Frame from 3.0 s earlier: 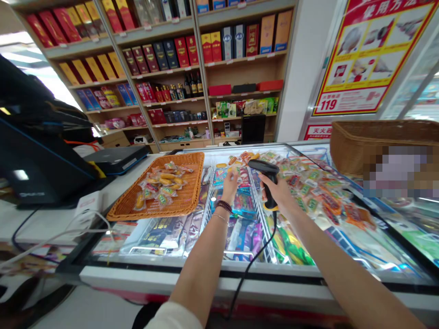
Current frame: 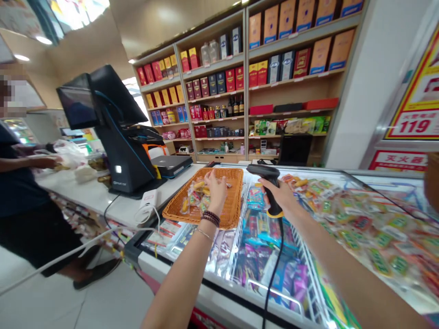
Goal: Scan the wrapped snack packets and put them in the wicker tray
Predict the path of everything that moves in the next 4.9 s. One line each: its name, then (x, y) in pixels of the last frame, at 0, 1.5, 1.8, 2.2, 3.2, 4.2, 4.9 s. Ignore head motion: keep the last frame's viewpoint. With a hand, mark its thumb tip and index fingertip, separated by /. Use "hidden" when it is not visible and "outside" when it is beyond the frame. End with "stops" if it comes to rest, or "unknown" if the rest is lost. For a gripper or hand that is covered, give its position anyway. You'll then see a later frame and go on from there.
black and yellow barcode scanner: (268, 182) (301, 208) (300, 209) (300, 209) (281, 187) (370, 204) (306, 207)
right hand: (257, 179)/(265, 188) (297, 217)/(309, 228) (296, 218)/(308, 227) (296, 219)/(309, 227) (271, 192)/(282, 201) (351, 198)/(360, 210) (294, 206)/(304, 215)

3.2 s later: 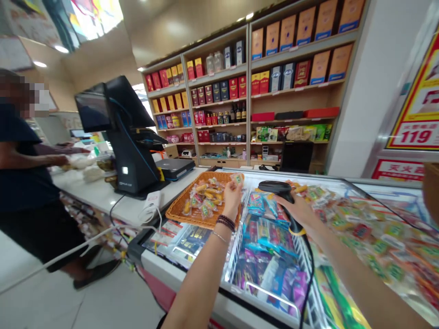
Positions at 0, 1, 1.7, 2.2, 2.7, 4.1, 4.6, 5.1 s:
black and yellow barcode scanner: (280, 192) (365, 209) (304, 212) (303, 213) (301, 213) (308, 217) (265, 194) hidden
right hand: (270, 196)/(281, 205) (347, 203)/(355, 216) (292, 210)/(302, 220) (292, 213)/(302, 222) (291, 214)/(302, 222) (297, 218)/(306, 229) (255, 192)/(264, 201) unknown

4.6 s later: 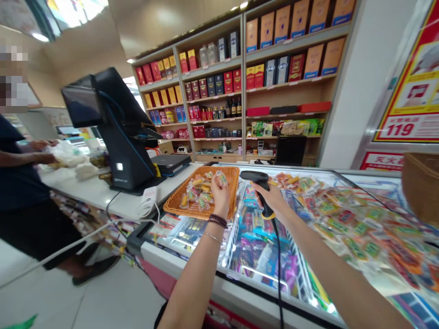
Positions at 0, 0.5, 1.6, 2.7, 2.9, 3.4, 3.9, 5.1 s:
black and yellow barcode scanner: (259, 185) hidden (311, 202) (300, 202) (300, 203) (299, 198) (247, 183) (295, 202)
green-label snack packet: hidden hidden (271, 195) (265, 193) (264, 194) (261, 189) (194, 184) hidden

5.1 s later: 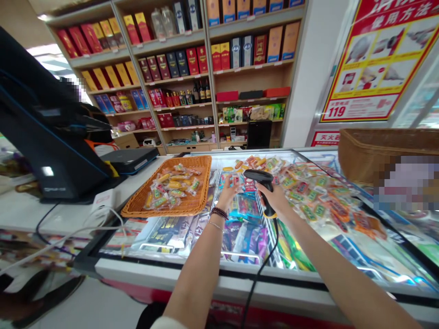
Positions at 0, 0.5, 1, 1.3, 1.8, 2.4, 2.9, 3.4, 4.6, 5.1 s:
black and yellow barcode scanner: (262, 183) (259, 181) (259, 182) (260, 180) (222, 168) (294, 167) (301, 176) (262, 182) (258, 184) (259, 184)
red-orange snack packet: (233, 181) (231, 179) (230, 178) (230, 176) (177, 170) hidden hidden hidden hidden hidden
left hand: (241, 182)/(236, 175) (239, 179)/(232, 169) (238, 179)/(232, 169) (238, 178)/(231, 168) (182, 173)/(177, 164) (261, 174)/(263, 165) (274, 190)/(275, 181) (240, 179)/(238, 179) (238, 179)/(236, 173) (238, 180)/(235, 174)
right hand: (253, 182)/(260, 189) (251, 184)/(260, 192) (252, 185)/(261, 193) (252, 184)/(260, 192) (213, 168)/(221, 175) (283, 163)/(288, 171) (290, 171)/(295, 180) (253, 179)/(260, 188) (252, 189)/(259, 198) (253, 190)/(261, 200)

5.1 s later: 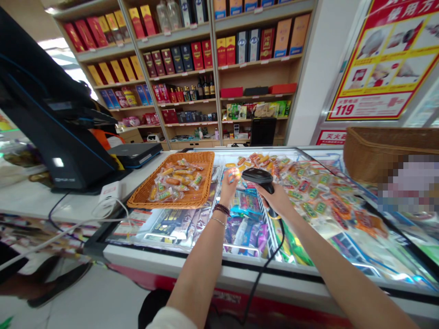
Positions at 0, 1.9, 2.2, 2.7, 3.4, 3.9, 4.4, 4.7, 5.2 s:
black and yellow barcode scanner: (261, 180) (281, 158) (311, 167) (288, 174) (262, 180) stops
clear and orange snack packet: hidden hidden hidden (250, 170) (236, 172) (234, 172) (234, 173) (234, 174) (231, 170)
left hand: (240, 176)/(237, 170) (221, 163)/(220, 154) (269, 175)/(275, 168) (257, 175)/(252, 168) (248, 176)/(240, 169) (245, 176)/(238, 169) (244, 176)/(237, 169) (243, 175)/(235, 170) (242, 171)/(233, 166)
right hand: (254, 185)/(262, 196) (270, 155)/(275, 164) (301, 164)/(305, 172) (278, 171)/(283, 179) (253, 182)/(262, 191) (253, 186)/(261, 196) (255, 187)/(262, 197) (256, 188)/(264, 199) (254, 184)/(262, 194)

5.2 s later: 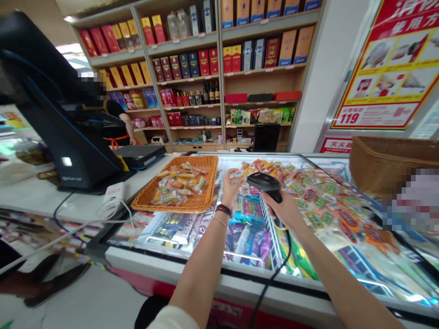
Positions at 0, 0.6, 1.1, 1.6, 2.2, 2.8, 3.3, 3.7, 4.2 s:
black and yellow barcode scanner: (267, 186) (235, 173) (306, 174) (282, 187) (278, 188) (279, 189) (245, 170) (228, 173) (292, 177)
yellow-green snack packet: hidden hidden hidden (251, 178) (249, 177) (250, 178) (205, 162) hidden hidden
left hand: (247, 177)/(237, 172) (168, 176)/(169, 164) (273, 189)/(277, 185) (257, 182)/(252, 176) (255, 183)/(249, 172) (256, 181)/(249, 171) (210, 166)/(205, 158) (163, 176)/(160, 164) (241, 180)/(243, 176)
right hand: (260, 191)/(267, 202) (226, 172)/(234, 180) (295, 171)/(299, 180) (273, 185)/(280, 195) (269, 190)/(276, 202) (269, 191)/(277, 201) (235, 170)/(243, 178) (218, 172)/(227, 180) (282, 173)/(286, 180)

